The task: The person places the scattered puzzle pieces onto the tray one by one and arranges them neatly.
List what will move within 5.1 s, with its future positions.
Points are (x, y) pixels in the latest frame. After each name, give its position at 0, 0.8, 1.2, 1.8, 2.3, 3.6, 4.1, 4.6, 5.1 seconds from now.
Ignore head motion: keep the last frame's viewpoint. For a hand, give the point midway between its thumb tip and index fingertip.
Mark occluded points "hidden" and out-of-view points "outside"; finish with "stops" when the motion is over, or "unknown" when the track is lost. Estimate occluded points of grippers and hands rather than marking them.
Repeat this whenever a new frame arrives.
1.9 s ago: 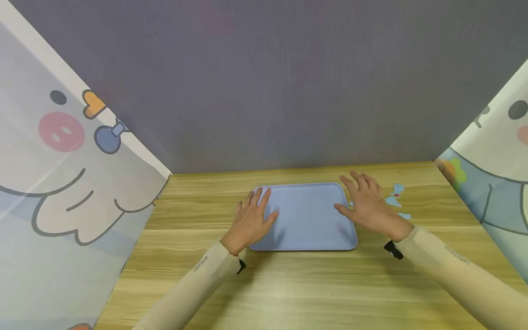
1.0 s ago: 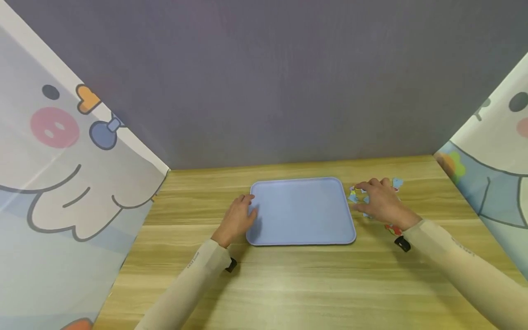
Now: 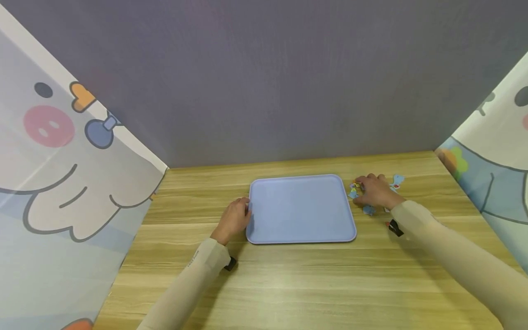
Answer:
yellow and blue puzzle piece: (353, 191) (354, 188) (355, 183) (342, 181) (321, 189) (279, 202) (275, 201) (272, 199) (266, 197)
right hand: (359, 192) (360, 190) (361, 184) (347, 183) (324, 195) (281, 207) (277, 205) (275, 205) (268, 204)

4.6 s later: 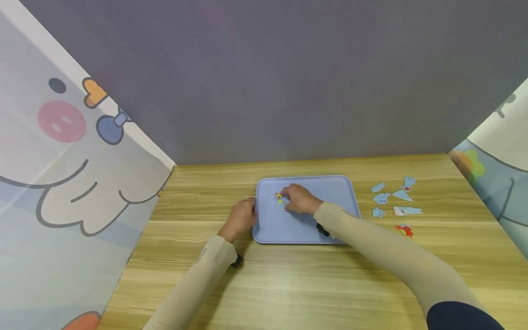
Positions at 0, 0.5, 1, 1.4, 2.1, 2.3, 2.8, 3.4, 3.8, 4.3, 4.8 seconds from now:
yellow and blue puzzle piece: (280, 199) (273, 196) stops
right hand: (283, 205) (275, 203) (272, 201) (270, 199) (293, 197) (302, 195) (328, 187) (373, 193) (380, 196) (380, 211) (380, 214)

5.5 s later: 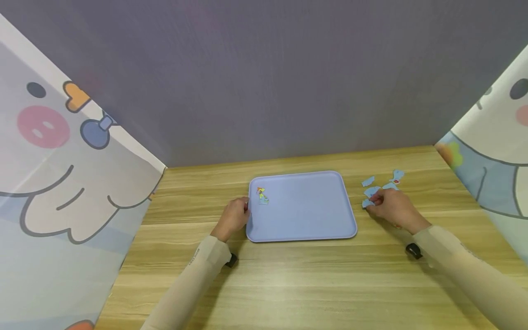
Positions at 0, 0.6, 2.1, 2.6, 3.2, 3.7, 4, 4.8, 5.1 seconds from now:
small light blue puzzle piece: (367, 204) (355, 197) (297, 206) (290, 202) (285, 199) (282, 200) (280, 197) (273, 195) (273, 195)
right hand: (373, 208) (361, 201) (299, 209) (292, 206) (285, 203) (283, 204) (282, 201) (274, 197) (273, 197)

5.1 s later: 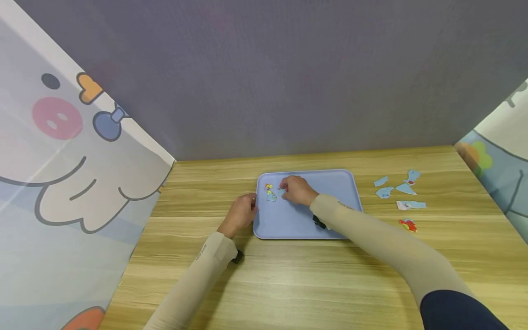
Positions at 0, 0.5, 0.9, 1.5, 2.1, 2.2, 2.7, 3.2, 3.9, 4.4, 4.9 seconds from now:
red puzzle piece: (408, 225) (408, 225) (408, 225) (408, 225) (408, 225) (408, 225) (408, 225) (408, 225) (407, 225) (405, 223) (397, 210)
right hand: (281, 195) (285, 193) (297, 193) (324, 188) (352, 187) (357, 187) (382, 198) (401, 217) (413, 232) (412, 231) (402, 216)

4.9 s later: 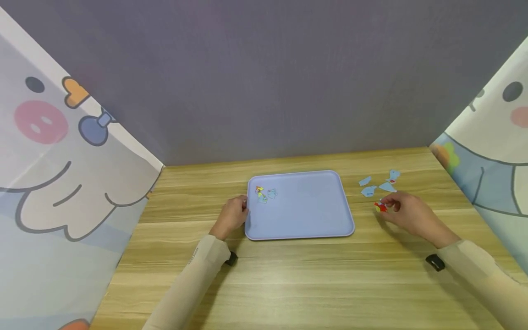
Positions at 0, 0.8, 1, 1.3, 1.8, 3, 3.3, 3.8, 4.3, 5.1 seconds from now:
red puzzle piece: (381, 206) (349, 195) (343, 193) (334, 192) (316, 191) (291, 193) (287, 192) (284, 191) stops
right hand: (386, 212) (353, 200) (347, 198) (337, 195) (317, 195) (293, 198) (288, 197) (285, 195) (284, 197) (292, 191)

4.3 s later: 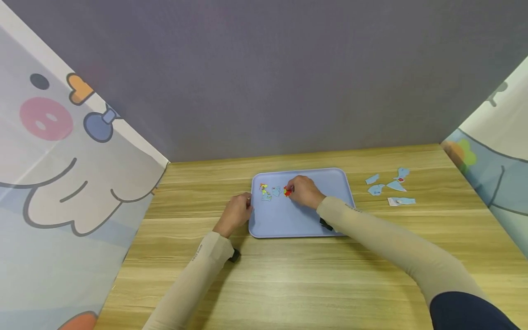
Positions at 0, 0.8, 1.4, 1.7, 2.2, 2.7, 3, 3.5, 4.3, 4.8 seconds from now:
right hand: (289, 195) (297, 189) (324, 184) (336, 188) (362, 191) (391, 197) (404, 201) (408, 203) (405, 198) (397, 202)

